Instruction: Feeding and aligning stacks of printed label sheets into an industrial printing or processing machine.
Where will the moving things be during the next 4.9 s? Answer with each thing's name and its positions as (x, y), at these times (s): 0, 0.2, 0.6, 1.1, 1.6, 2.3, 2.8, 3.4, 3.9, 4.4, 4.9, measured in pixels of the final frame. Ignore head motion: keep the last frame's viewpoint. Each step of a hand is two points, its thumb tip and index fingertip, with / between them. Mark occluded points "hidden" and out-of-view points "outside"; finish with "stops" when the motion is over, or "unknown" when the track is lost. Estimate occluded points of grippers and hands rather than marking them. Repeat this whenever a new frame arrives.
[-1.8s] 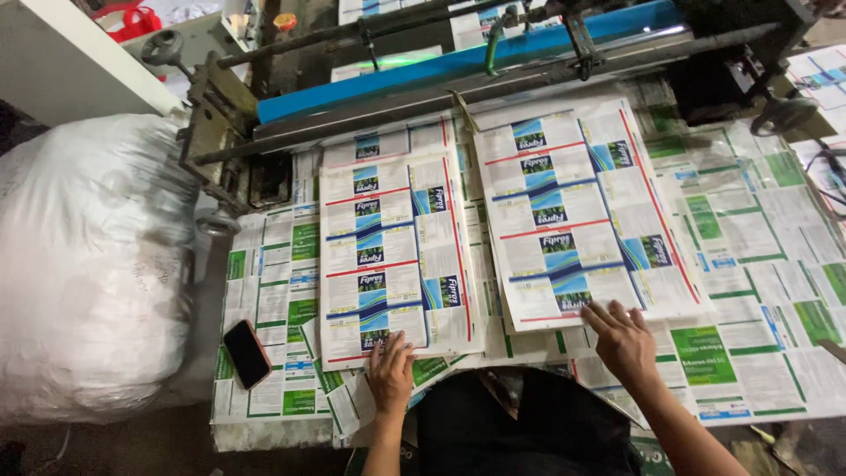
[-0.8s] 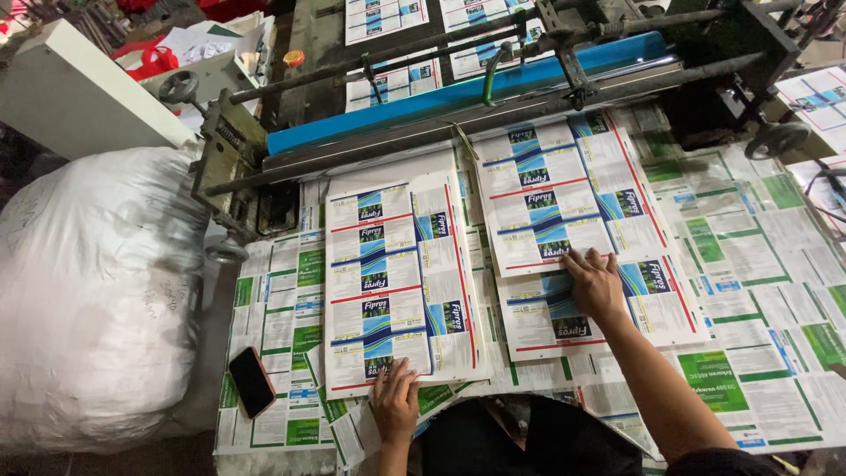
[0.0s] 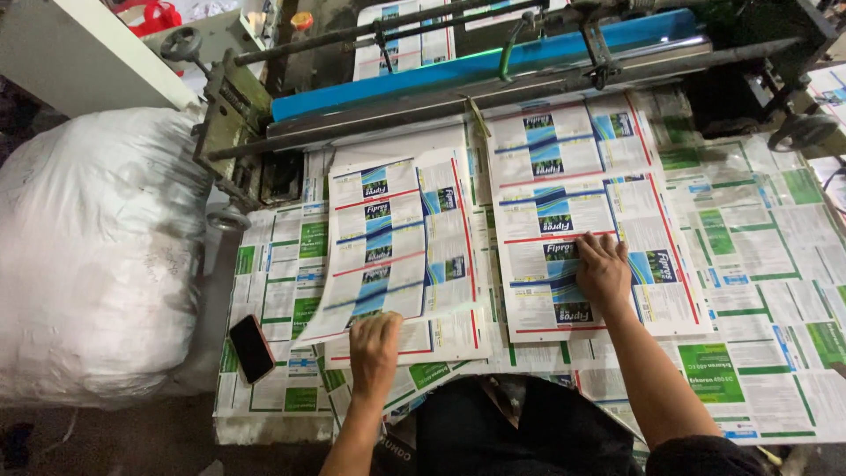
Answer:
printed label sheet: (394, 245) (404, 255) (407, 223) (406, 191) (410, 55) (410, 55) (410, 55) (410, 55) (410, 55) (410, 55) hidden
printed label sheet: (598, 258) (598, 258) (598, 258) (598, 258) (598, 258) (581, 228) (594, 224) (586, 193) (576, 175) (566, 131) (566, 131)
printed label sheet: hidden hidden (362, 301) (362, 301) (362, 301) (362, 301) (362, 301) (362, 301) (362, 301) (362, 301) (434, 251)
left hand: (397, 325)/(399, 320) (414, 344)/(416, 339) (416, 313)/(422, 306) (408, 273)/(423, 265) (419, 330)/(420, 314) (431, 358)/(419, 334) (432, 358)/(421, 332) (431, 357)/(420, 333) (433, 360)/(421, 335) (410, 344)/(406, 326) (407, 343)/(416, 332)
right hand: (586, 256)/(579, 236) (584, 254)/(578, 238) (586, 253)/(581, 237) (587, 256)/(581, 231) (586, 328)/(583, 297) (591, 322)/(583, 313) (606, 332)/(586, 316) (588, 290)/(576, 271) (573, 257)/(569, 232) (585, 257)/(584, 233) (581, 262)/(581, 237)

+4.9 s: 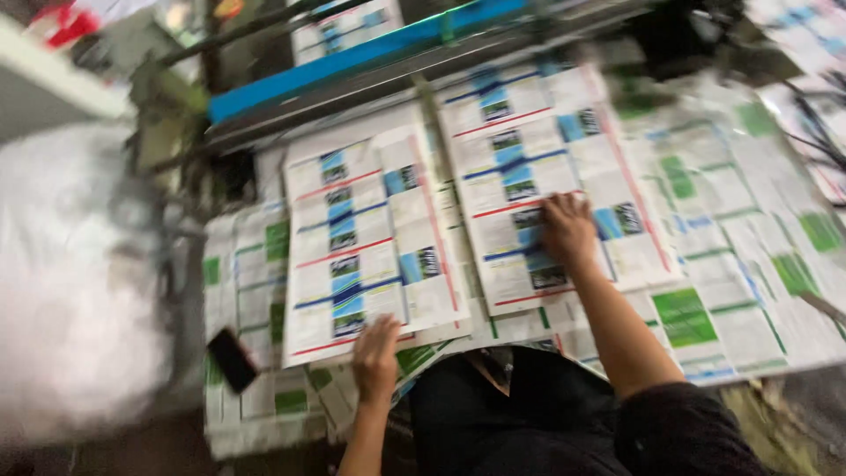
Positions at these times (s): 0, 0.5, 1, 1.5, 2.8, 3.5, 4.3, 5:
printed label sheet: (370, 245) (359, 214) (356, 181) (332, 34) (332, 34) (332, 34) hidden hidden
printed label sheet: (568, 218) (568, 218) (568, 218) (568, 218) (531, 190) (531, 136) (488, 91) (488, 91)
printed label sheet: hidden (311, 316) (311, 316) (311, 316) (311, 316) (311, 316) (305, 253) (341, 215)
left hand: (385, 332)/(393, 320) (391, 303)/(400, 292) (387, 259)/(397, 247) (405, 295)/(401, 276) (403, 330)/(400, 318) (405, 330)/(400, 316) (380, 315)/(381, 311) (393, 300)/(399, 294)
right hand: (549, 225)/(545, 200) (552, 215)/(547, 200) (553, 212)/(550, 193) (554, 266)/(547, 239) (575, 286)/(556, 280) (549, 226)/(534, 212) (551, 216)/(551, 201) (551, 219)/(554, 201)

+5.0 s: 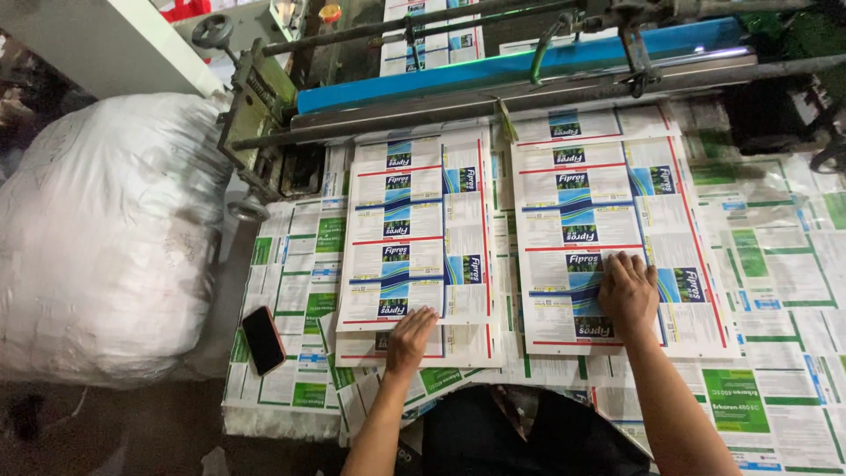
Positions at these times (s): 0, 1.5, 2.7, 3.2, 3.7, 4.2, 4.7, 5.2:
printed label sheet: (418, 227) (437, 30) (437, 30) (437, 30) (437, 30) (437, 30) (437, 30) hidden
printed label sheet: (621, 245) (631, 238) (637, 210) (628, 183) outside stops
printed label sheet: (416, 346) (416, 346) (416, 346) (416, 346) (418, 262) (420, 262) (425, 246) (417, 209)
left hand: (430, 319)/(437, 314) (438, 357)/(434, 338) (433, 359)/(432, 352) (435, 358)/(433, 354) (428, 343)/(423, 340) (427, 346)/(434, 338) (433, 335)/(440, 328) (433, 286)/(441, 279)
right hand: (607, 271)/(613, 255) (601, 343)/(595, 321) (611, 310)/(599, 290) (608, 277)/(597, 251) (609, 273)/(615, 251) stops

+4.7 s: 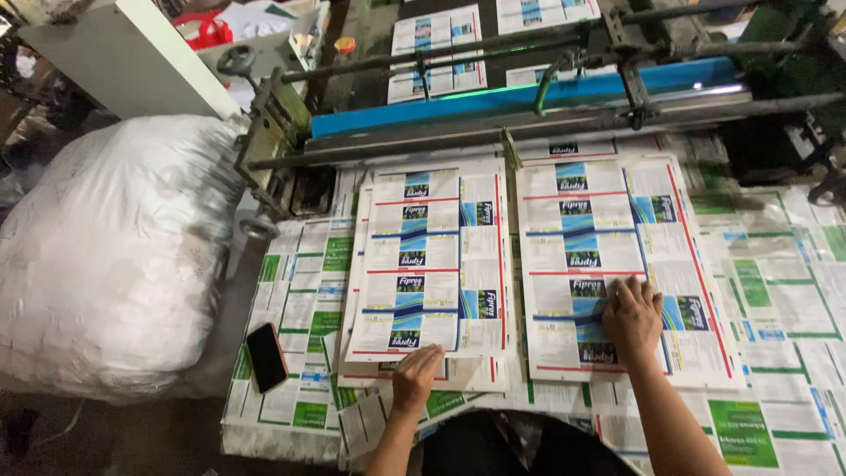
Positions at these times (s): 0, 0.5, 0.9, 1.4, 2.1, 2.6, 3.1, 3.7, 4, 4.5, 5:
printed label sheet: (430, 260) (423, 225) (446, 63) (446, 63) (446, 63) (446, 63) (446, 63) (446, 63) (446, 63) (446, 63) hidden
printed label sheet: (621, 264) (621, 264) (621, 264) (621, 264) (632, 267) (628, 262) (619, 218) (615, 192) (568, 40) stops
printed label sheet: (423, 374) (423, 374) (423, 374) (423, 374) (423, 374) (423, 374) (423, 374) (423, 374) (425, 266) (419, 267) (417, 221)
left hand: (433, 351)/(440, 345) (434, 303)/(442, 296) (452, 320)/(451, 307) (449, 382)/(443, 351) (444, 369)/(442, 352) (442, 371)/(439, 355) (442, 368)/(440, 352) (432, 362)/(433, 346) (409, 318)/(411, 316) (437, 361)/(445, 352) (435, 323)/(444, 317)
right hand: (611, 296)/(616, 280) (611, 291)/(617, 276) (610, 292)/(616, 279) (604, 374)/(608, 331) (610, 365)/(606, 351) (632, 367)/(607, 354) (613, 317)/(597, 297) (610, 291)/(611, 270) (610, 293)/(608, 281) stops

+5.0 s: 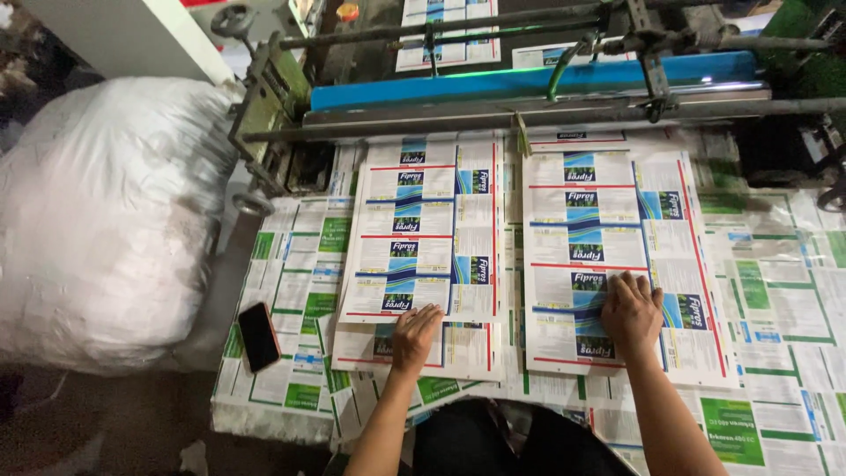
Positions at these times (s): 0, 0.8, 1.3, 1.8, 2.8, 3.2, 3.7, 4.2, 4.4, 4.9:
printed label sheet: (426, 225) (446, 185) (446, 185) (446, 185) (446, 185) (446, 185) (446, 185) hidden hidden hidden
printed label sheet: (621, 262) (621, 262) (621, 262) (634, 263) (628, 201) (621, 177) stops
printed label sheet: (416, 350) (416, 350) (416, 350) (416, 350) (416, 350) (446, 267) (435, 255) (431, 205) (429, 196) (456, 54)
left hand: (432, 317)/(441, 311) (445, 330)/(440, 313) (442, 373)/(433, 342) (431, 360)/(430, 356) (431, 358)/(428, 357) (416, 318)/(416, 317) (430, 339)/(436, 334) (428, 272)/(438, 272) (433, 263)/(443, 259) (433, 359)/(430, 342)
right hand: (612, 288)/(613, 279) (610, 313)/(611, 294) (605, 375)/(601, 347) (636, 355)/(610, 344) (605, 297)/(594, 268) (610, 292)/(612, 277) (610, 291)/(613, 279) (610, 287)/(613, 275) (610, 287)/(614, 274) (614, 319)/(607, 293)

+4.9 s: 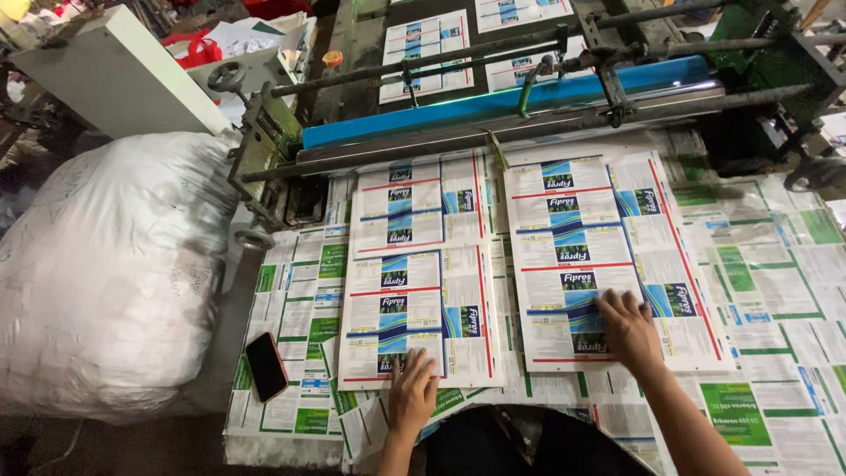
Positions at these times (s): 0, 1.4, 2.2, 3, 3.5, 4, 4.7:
printed label sheet: (611, 262) (607, 250) (589, 196) (569, 161) stops
printed label sheet: (416, 317) (416, 317) (416, 317) (408, 282) (416, 245) (418, 223) (412, 198)
left hand: (437, 375)/(434, 358) (432, 375)/(428, 372) (430, 372)/(426, 373) (413, 357)/(421, 347) (432, 326)/(440, 318) (434, 292)/(437, 281) (435, 385)/(429, 355)
right hand: (609, 317)/(599, 293) (619, 351)/(595, 335) (595, 287)/(583, 265) (596, 292)/(584, 268) (600, 291)/(588, 269) (599, 293)/(589, 268) (585, 367)/(583, 330)

